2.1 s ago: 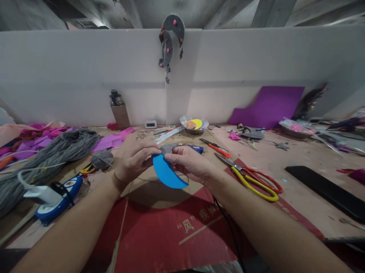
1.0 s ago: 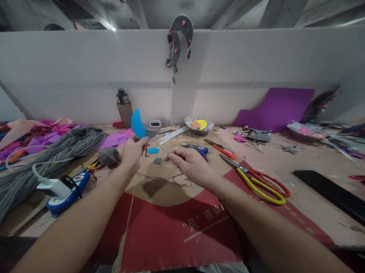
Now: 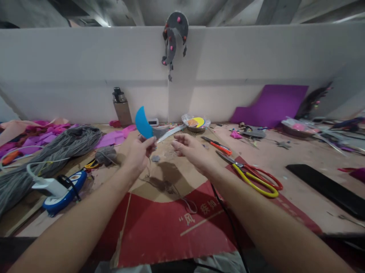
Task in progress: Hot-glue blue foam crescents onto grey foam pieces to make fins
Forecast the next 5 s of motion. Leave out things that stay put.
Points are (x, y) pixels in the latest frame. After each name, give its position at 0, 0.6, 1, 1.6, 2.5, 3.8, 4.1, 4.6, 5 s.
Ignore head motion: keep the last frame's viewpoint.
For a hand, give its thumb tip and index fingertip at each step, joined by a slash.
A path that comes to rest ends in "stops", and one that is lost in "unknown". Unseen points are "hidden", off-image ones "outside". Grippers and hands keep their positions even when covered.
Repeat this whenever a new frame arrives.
blue foam crescent with grey wrapped end: (146, 129) (162, 140) (148, 131) (140, 129) (138, 132) (141, 133) (143, 133) stops
blue hot glue gun: (195, 147) (195, 147) (195, 147) (194, 148) (178, 132) (173, 137) stops
left hand: (157, 138)/(151, 138) (169, 141)/(170, 143) (156, 134)/(157, 136) (149, 130)/(149, 131) (146, 133)/(144, 133) (150, 135)/(148, 135) (152, 135)/(151, 137) stops
right hand: (170, 141)/(171, 141) (173, 141)/(175, 145) (157, 159)/(155, 154) (192, 152)/(199, 155) (176, 143)/(176, 137) (173, 149)/(172, 139) stops

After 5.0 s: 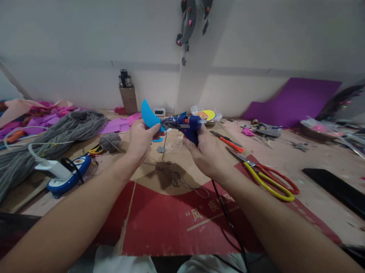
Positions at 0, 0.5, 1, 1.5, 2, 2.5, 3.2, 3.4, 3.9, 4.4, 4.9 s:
blue foam crescent with grey wrapped end: (152, 120) (148, 118) (146, 117) (143, 115) (155, 119) (152, 120) (177, 137) (180, 137) (181, 141) (181, 139) (184, 143)
blue hot glue gun: (188, 125) (186, 126) (186, 126) (198, 122) (211, 142) stops
grey yarn strand: (176, 177) (175, 177) (176, 178) (174, 176) (173, 173) (187, 163) (194, 169) (196, 164) (198, 166) (198, 161) (202, 166)
left hand: (162, 124)/(161, 126) (159, 122)/(157, 123) (158, 121)/(156, 123) (152, 119)/(149, 122) (165, 122)/(159, 124) (162, 124)/(157, 125) (183, 146)/(180, 147) (186, 147)/(183, 149) (189, 149)/(188, 148) (190, 149)/(186, 150) (191, 153)/(189, 155)
right hand: (184, 138)/(184, 126) (184, 139)/(184, 128) (184, 140)/(182, 129) (192, 133)/(192, 131) (186, 130)/(190, 129) (186, 137)/(185, 139) (185, 133)/(190, 141) (187, 131)/(194, 140) (186, 131)/(192, 139) (187, 130)/(192, 140) (189, 139)/(192, 146)

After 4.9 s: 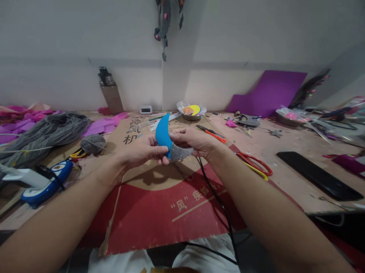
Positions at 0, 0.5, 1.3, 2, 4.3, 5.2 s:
blue foam crescent with grey wrapped end: (164, 140) (158, 130) (164, 136) (160, 141) (83, 114) (135, 126)
blue hot glue gun: (188, 137) (188, 137) (188, 137) (188, 137) (188, 137) (192, 114)
grey yarn strand: (182, 161) (177, 156) (181, 161) (179, 164) (166, 170) (160, 167)
left hand: (171, 149)/(171, 151) (163, 133)/(161, 133) (158, 125)/(159, 134) (161, 131)/(155, 125) (86, 112)/(84, 111) (141, 127)/(140, 124)
right hand: (168, 136)/(173, 142) (164, 131)/(165, 127) (166, 131)/(169, 137) (162, 135)/(167, 141) (203, 202)/(189, 208) (186, 126)/(186, 121)

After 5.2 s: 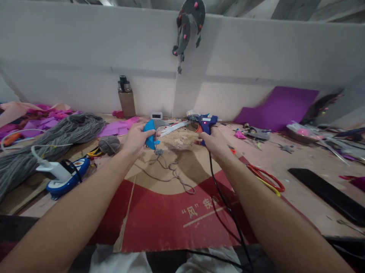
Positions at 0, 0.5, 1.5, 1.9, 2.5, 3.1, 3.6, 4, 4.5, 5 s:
blue hot glue gun: (205, 123) (185, 129) (180, 134) (181, 132) (185, 129) (185, 130) (180, 132) (186, 129) (182, 132) (186, 129)
left hand: (155, 131)/(155, 128) (158, 133)/(155, 130) (159, 135)/(159, 131) (161, 135)/(160, 130) (163, 136)/(162, 132) (163, 136)/(162, 131) (159, 135)/(160, 129) (163, 136)/(163, 131) (161, 135)/(161, 129) (155, 134)/(154, 129)
right hand: (198, 134)/(198, 129) (181, 140)/(180, 134) (178, 144)/(176, 135) (179, 143)/(177, 134) (182, 140)/(181, 132) (182, 141)/(180, 131) (179, 144)/(176, 135) (182, 141)/(181, 132) (180, 143)/(178, 134) (182, 141)/(181, 135)

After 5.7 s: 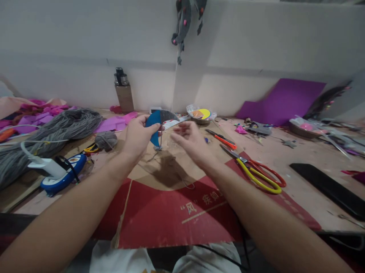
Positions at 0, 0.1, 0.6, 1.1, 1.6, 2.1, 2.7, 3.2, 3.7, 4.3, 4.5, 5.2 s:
blue foam crescent with grey wrapped end: (155, 120) (156, 121) (158, 127) (170, 139) (174, 141) (176, 141) (175, 140) (173, 138) (171, 140) (178, 128) (181, 127) (158, 118)
grey yarn strand: (165, 167) (166, 162) (180, 160) (187, 162) (191, 161) (193, 160) (193, 158) (193, 157) (191, 159) (190, 160) (191, 159) (179, 165)
left hand: (160, 124)/(157, 120) (163, 125)/(160, 121) (164, 132)/(161, 128) (172, 146)/(171, 143) (177, 149)/(177, 146) (182, 148)/(179, 148) (181, 147)/(177, 146) (174, 143)/(176, 141) (176, 141)/(177, 140) (176, 137)/(175, 134) (178, 134)/(177, 138) (153, 129)/(155, 125)
right hand: (179, 130)/(186, 126) (164, 140)/(172, 131) (177, 138)/(174, 141) (181, 131)/(182, 138) (184, 129)/(185, 135) (186, 128)/(191, 135) (186, 125)/(187, 134) (181, 130)/(185, 138) (173, 141)/(182, 141) (174, 137)/(186, 140) (177, 135)/(188, 139) (175, 145)/(175, 148)

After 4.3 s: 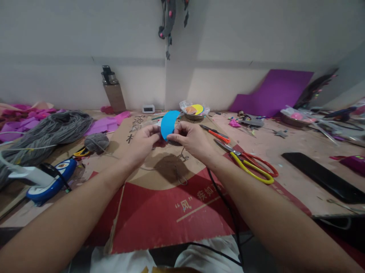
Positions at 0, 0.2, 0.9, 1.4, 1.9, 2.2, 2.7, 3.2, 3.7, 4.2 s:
blue foam crescent with grey wrapped end: (168, 127) (171, 125) (148, 117) (104, 106) (134, 104) (151, 113) (157, 125) (150, 122) (137, 115) (131, 116)
blue hot glue gun: (198, 138) (198, 138) (198, 138) (198, 138) (198, 138) (198, 138) (195, 138) (192, 138) (190, 138) (193, 127)
grey yarn strand: (182, 158) (183, 157) (172, 164) (192, 104) (174, 168) (181, 171) (184, 166) (185, 163) (164, 157) (163, 157)
left hand: (167, 135)/(166, 133) (168, 133)/(168, 137) (144, 128)/(146, 125) (112, 119)/(107, 116) (143, 120)/(137, 117) (158, 130)/(155, 127) (168, 137)/(164, 132) (160, 129)/(158, 129) (147, 121)/(146, 121) (142, 121)/(139, 121)
right hand: (165, 136)/(178, 138) (168, 133)/(179, 136) (167, 143)/(167, 147) (243, 104)/(231, 110) (164, 139)/(167, 142) (155, 143)/(165, 133) (168, 129)/(171, 133) (166, 126)/(171, 134) (188, 140)/(197, 142) (191, 135)/(191, 133)

